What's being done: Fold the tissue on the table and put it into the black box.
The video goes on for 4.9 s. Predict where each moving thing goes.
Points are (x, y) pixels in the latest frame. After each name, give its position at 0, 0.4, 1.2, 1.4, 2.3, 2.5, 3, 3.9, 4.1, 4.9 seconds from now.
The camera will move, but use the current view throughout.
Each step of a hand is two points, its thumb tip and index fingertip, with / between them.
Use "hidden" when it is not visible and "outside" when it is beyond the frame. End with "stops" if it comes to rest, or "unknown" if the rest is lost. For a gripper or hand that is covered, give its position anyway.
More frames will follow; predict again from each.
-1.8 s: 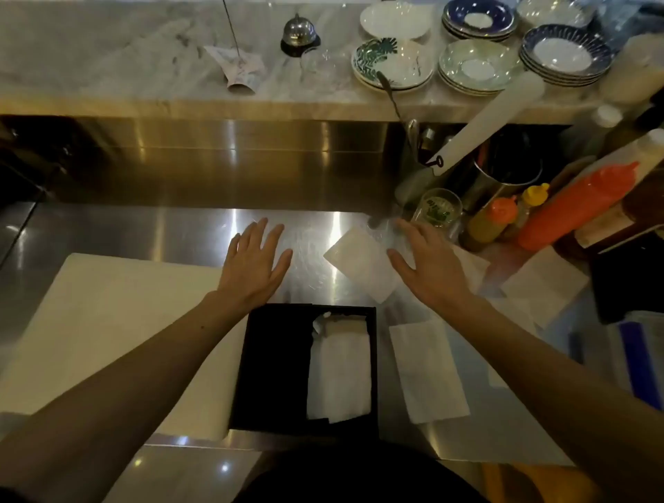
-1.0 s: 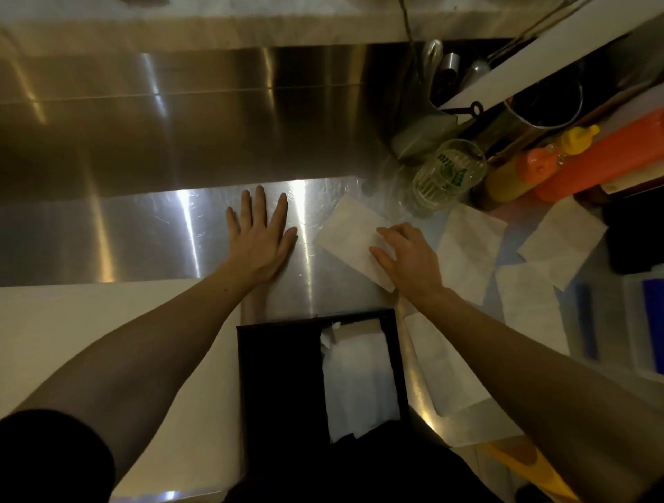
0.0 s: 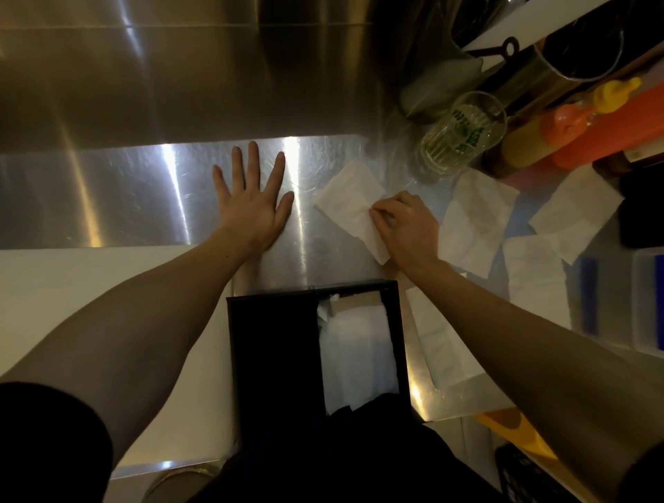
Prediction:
white paper tissue: (358, 208) (391, 214) (356, 360) (352, 352) (354, 342) (352, 344) (355, 355) stops
white paper tissue: (477, 222) (477, 222) (477, 222) (477, 222) (477, 222) (477, 222) (477, 222) (469, 219) (465, 216) (459, 229)
right hand: (375, 209)/(375, 211) (406, 215)/(404, 213) (370, 370)/(369, 365) (361, 365)/(367, 353) (328, 356)/(338, 313) (327, 356)/(337, 314) (354, 343)/(371, 301) (485, 215)/(485, 219) (480, 212)/(478, 220) (479, 228)/(474, 229)

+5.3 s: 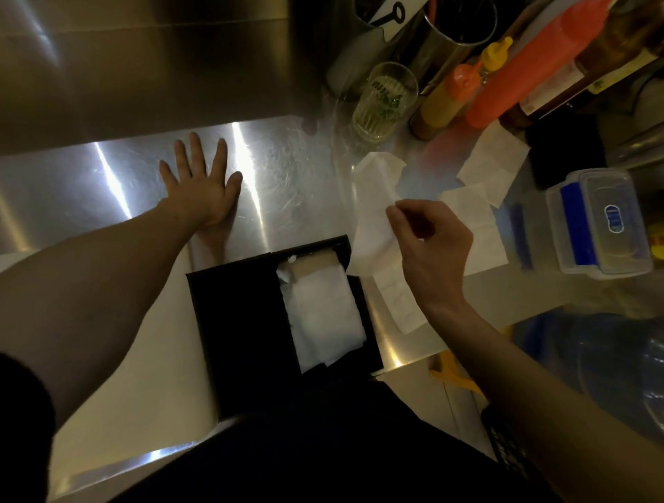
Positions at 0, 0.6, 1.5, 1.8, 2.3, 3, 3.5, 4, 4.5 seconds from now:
white paper tissue: (377, 213) (323, 307) (314, 303) (315, 303) (312, 305) (319, 312) stops
white paper tissue: (399, 294) (399, 294) (399, 294) (399, 294) (399, 294) (399, 294) (398, 276) stops
right hand: (393, 213)/(395, 207) (330, 303)/(333, 299) (297, 305)/(300, 268) (290, 308)/(298, 267) (297, 305)/(306, 265) (398, 282)/(409, 269) (403, 284)/(416, 274) (404, 285)/(416, 277) (406, 280)/(409, 278)

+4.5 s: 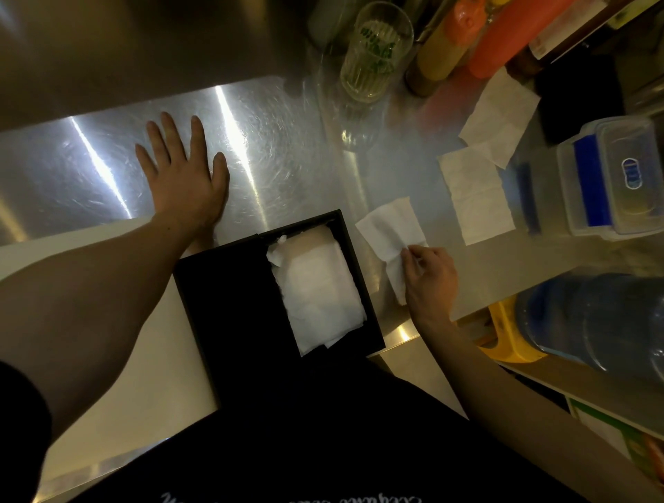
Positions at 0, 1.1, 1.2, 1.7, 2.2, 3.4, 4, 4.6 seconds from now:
white paper tissue: (396, 247) (327, 306) (309, 301) (305, 296) (313, 294) (321, 292) stops
left hand: (219, 155)/(192, 122) (216, 157)/(192, 123) (216, 157)/(192, 124) (215, 157)/(191, 124) (216, 159)/(190, 124) (304, 171)/(288, 140) (432, 230)/(410, 201) (431, 253)/(399, 222)
right hand: (407, 252)/(410, 250) (353, 304)/(355, 294) (337, 300)/(341, 290) (309, 300)/(313, 271) (294, 304)/(293, 262) (419, 263)/(426, 229) (503, 211)/(506, 187) (488, 200)/(491, 183)

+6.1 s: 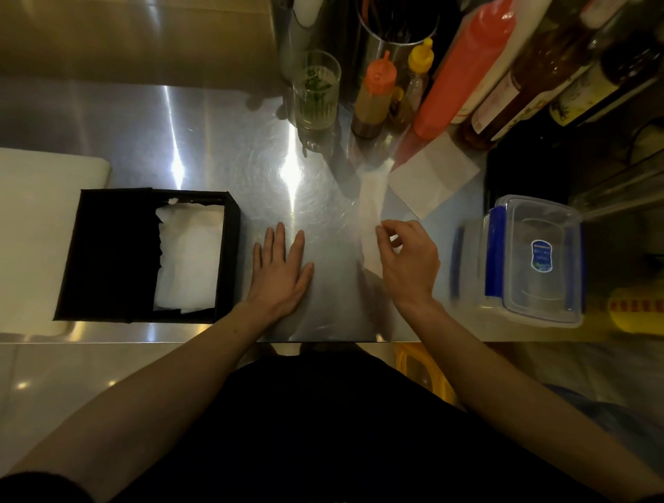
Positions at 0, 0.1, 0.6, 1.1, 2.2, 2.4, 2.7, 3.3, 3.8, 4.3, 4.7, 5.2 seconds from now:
white paper tissue: (375, 218) (373, 215) (291, 229) (164, 221) (197, 253) (201, 253) (190, 254) stops
left hand: (311, 261)/(298, 227) (307, 253)/(298, 221) (165, 247)/(159, 212) (124, 245)/(128, 211) (124, 247)/(129, 211) (127, 247)/(130, 213) (125, 247)/(129, 213) (167, 234)/(171, 198) (304, 224)/(300, 193) (313, 233)/(305, 201) stops
right hand: (380, 228)/(382, 223) (375, 223)/(377, 218) (277, 233)/(279, 228) (156, 221)/(161, 215) (169, 267)/(182, 234) (171, 271)/(184, 234) (168, 264)/(179, 229) (291, 238)/(301, 214) (399, 201)/(413, 189) (433, 174)/(449, 171) (437, 162)/(448, 171) (418, 176)/(430, 173)

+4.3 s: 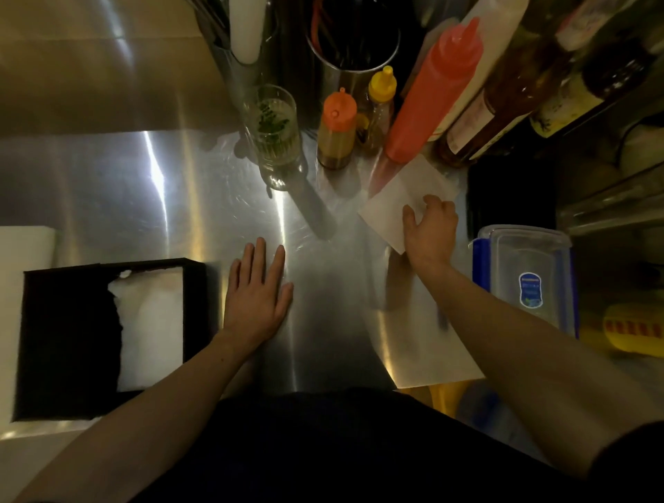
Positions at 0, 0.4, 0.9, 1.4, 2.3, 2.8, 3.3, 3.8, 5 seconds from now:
white paper tissue: (406, 203) (402, 205) (398, 207) (394, 208) (363, 204) (218, 245) (102, 307) (149, 335) (167, 328)
left hand: (288, 283)/(276, 248) (288, 284)/(275, 247) (288, 284)/(275, 247) (288, 284)/(276, 248) (284, 278)/(276, 246) (89, 316)/(82, 276) (57, 332)/(61, 287) (60, 330)/(65, 288) (70, 328)/(64, 288)
right hand: (411, 205)/(427, 198) (413, 191)/(427, 197) (394, 208)/(408, 201) (397, 202)/(413, 198) (368, 228)/(369, 229) (195, 281)/(201, 283) (94, 319)/(97, 322) (132, 333)/(160, 315) (161, 307)/(168, 284)

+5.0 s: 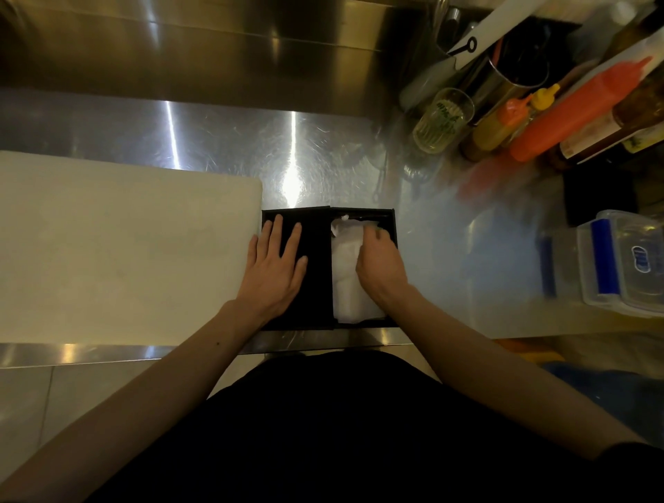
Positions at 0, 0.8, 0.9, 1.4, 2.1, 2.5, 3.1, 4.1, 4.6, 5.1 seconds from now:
left hand: (301, 257)/(293, 225) (301, 255)/(294, 223) (302, 255)/(294, 223) (301, 256)/(293, 223) (301, 257)/(293, 224) (301, 257)/(293, 224) (302, 257)/(294, 224) (301, 257)/(294, 224) (303, 263)/(296, 228) (321, 282)/(310, 245)
right hand: (369, 248)/(366, 232) (352, 241)/(358, 235) (350, 242)/(354, 235) (345, 241)/(353, 236) (350, 242)/(352, 232) (358, 238)/(353, 230) (373, 236)/(369, 223) (333, 282)/(340, 243) (359, 258)/(368, 226) (383, 250)/(381, 216)

